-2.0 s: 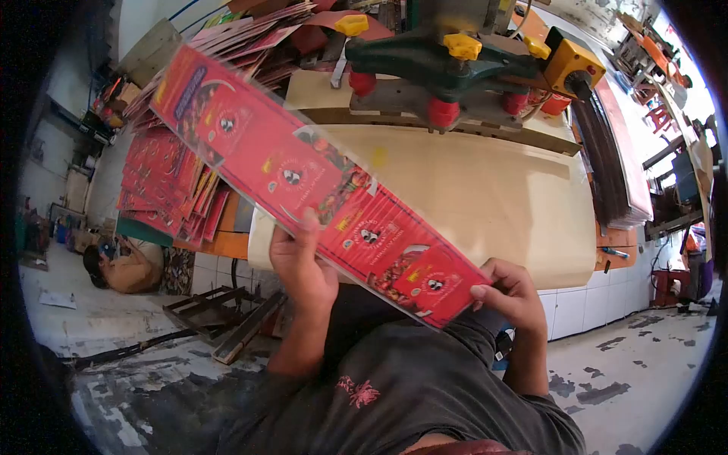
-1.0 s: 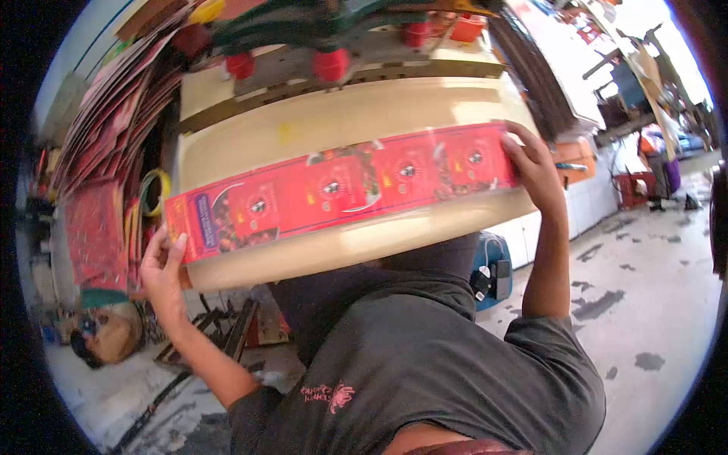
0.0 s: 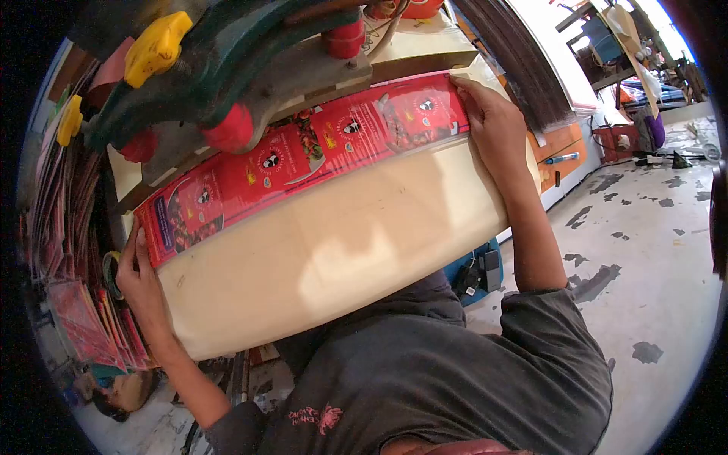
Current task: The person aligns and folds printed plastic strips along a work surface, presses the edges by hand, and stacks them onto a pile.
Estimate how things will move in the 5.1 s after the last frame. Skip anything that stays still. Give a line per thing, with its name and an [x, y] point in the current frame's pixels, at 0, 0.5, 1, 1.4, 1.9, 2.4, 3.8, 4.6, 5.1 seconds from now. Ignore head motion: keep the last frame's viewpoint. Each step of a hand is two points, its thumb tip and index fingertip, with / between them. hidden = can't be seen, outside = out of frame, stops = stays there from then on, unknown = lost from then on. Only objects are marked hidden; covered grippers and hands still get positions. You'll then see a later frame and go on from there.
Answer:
red printed strip in clear plastic sleeve: [284, 157] [298, 170] [309, 181] [318, 197] [342, 262] [360, 301] [337, 240] [304, 180] [306, 181]
left hand: [139, 237]/[137, 222] [146, 252]/[143, 239] [155, 260]/[150, 247] [153, 267]/[132, 253] [150, 321]/[146, 307] [137, 325]/[147, 307] [146, 312]/[148, 301] [151, 249]/[146, 251] [154, 248]/[150, 250]
right hand: [467, 97]/[458, 82] [476, 109]/[469, 93] [486, 117]/[478, 100] [497, 122]/[491, 103] [544, 166]/[526, 146] [558, 180]/[540, 174] [530, 171]/[516, 163] [476, 117]/[478, 105] [477, 111]/[477, 98]

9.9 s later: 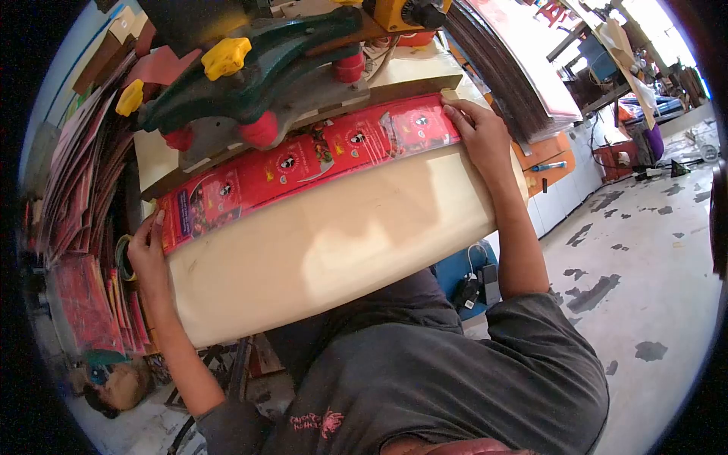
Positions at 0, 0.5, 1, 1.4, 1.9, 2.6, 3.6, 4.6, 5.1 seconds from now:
left hand: [159, 216]/[157, 213] [159, 216]/[156, 212] [157, 218]/[155, 215] [186, 285]/[181, 280] [271, 301]/[281, 301] [288, 303]/[291, 300] [300, 310]/[300, 305] outside outside
right hand: [449, 109]/[450, 104] [449, 110]/[449, 105] [451, 111]/[450, 102] [472, 202]/[452, 179] [549, 427]/[424, 451] [550, 419]/[457, 452] [402, 359]/[409, 344] [391, 301]/[405, 289] [394, 308]/[409, 295]

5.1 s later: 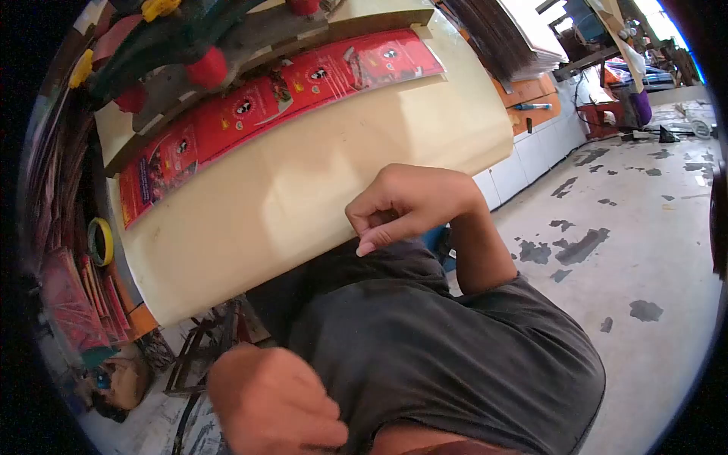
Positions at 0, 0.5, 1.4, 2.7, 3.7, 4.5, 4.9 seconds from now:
left hand: outside [376, 418]/[439, 335] [413, 374]/[434, 335] [414, 350]/[403, 337] [413, 336]/[374, 334] [195, 262]/[184, 258] [170, 202]/[149, 163]
right hand: [366, 256]/[383, 240] [368, 255]/[380, 243] [372, 257]/[383, 245] [377, 262]/[387, 249] [379, 263]/[392, 250] [421, 90]/[421, 77] [398, 81]/[395, 43]

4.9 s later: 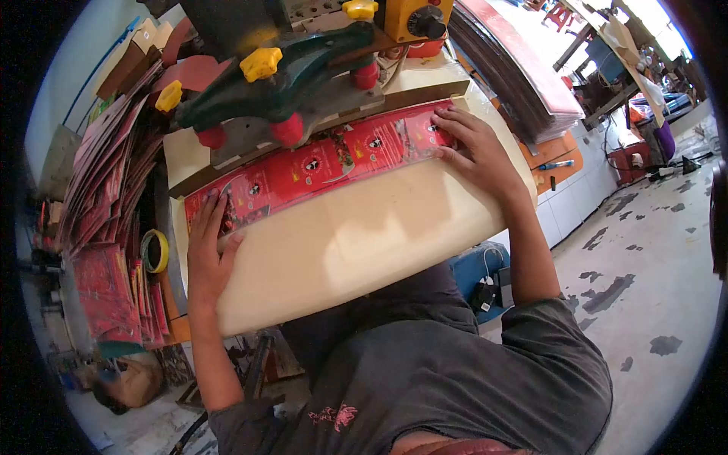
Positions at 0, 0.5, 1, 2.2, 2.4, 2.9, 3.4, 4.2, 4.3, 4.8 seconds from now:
red printed strip in clear plastic sleeve: [321, 162] [317, 160] [311, 167] [320, 179] [327, 177] [327, 184] [301, 206] [286, 228] [288, 225] [310, 192]
left hand: [239, 233]/[223, 195] [212, 222]/[195, 205] [190, 215]/[185, 209] [179, 224]/[172, 219] [184, 224]/[171, 221] [178, 236]/[159, 235] [180, 239]/[163, 237] [173, 241]/[149, 238] [172, 241]/[150, 233] [177, 240]/[178, 216]
right hand: [440, 151]/[437, 117] [461, 127]/[467, 113] [470, 119]/[469, 116] [493, 116]/[487, 106] [497, 112]/[488, 107] [515, 108]/[512, 104] [271, 220]/[258, 207] [154, 214]/[155, 205] [157, 215]/[158, 204] [164, 225]/[163, 212]

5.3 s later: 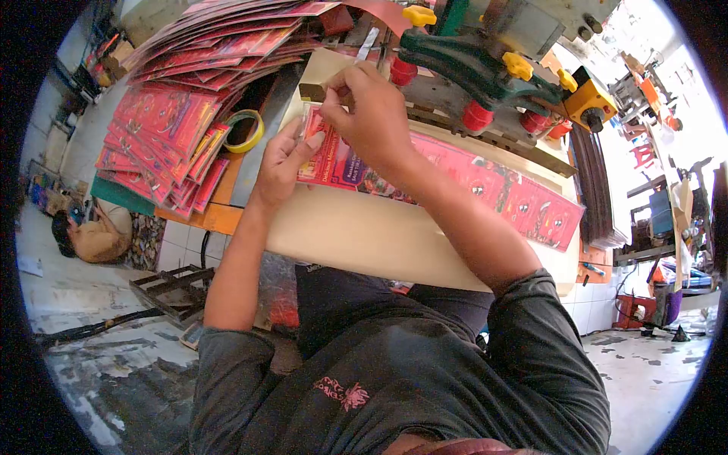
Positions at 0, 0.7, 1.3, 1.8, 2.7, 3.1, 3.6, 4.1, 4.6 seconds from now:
red printed strip in clear plastic sleeve: [466, 185] [468, 187] [437, 194] [432, 218] [425, 223] [415, 216] [406, 220] [402, 223] [391, 212]
thin clear plastic offcut: [322, 100] [434, 141] [574, 207] [483, 207] [549, 213] [615, 246] [582, 234] [575, 232] [635, 265]
left hand: [317, 135]/[326, 116] [302, 128]/[309, 117] [260, 136]/[257, 120] [245, 188]/[220, 169] [257, 185]/[247, 163] [242, 176]/[239, 165] [238, 179]/[225, 165] [229, 184]/[221, 171] [216, 183]/[214, 171]
right hand: [329, 99]/[334, 90] [442, 149]/[442, 147] [575, 213]/[578, 204] [482, 220]/[494, 204] [549, 228]/[552, 228] [627, 258]/[627, 254] [575, 239]/[584, 221] [581, 225]/[581, 231] [636, 264]/[636, 264]

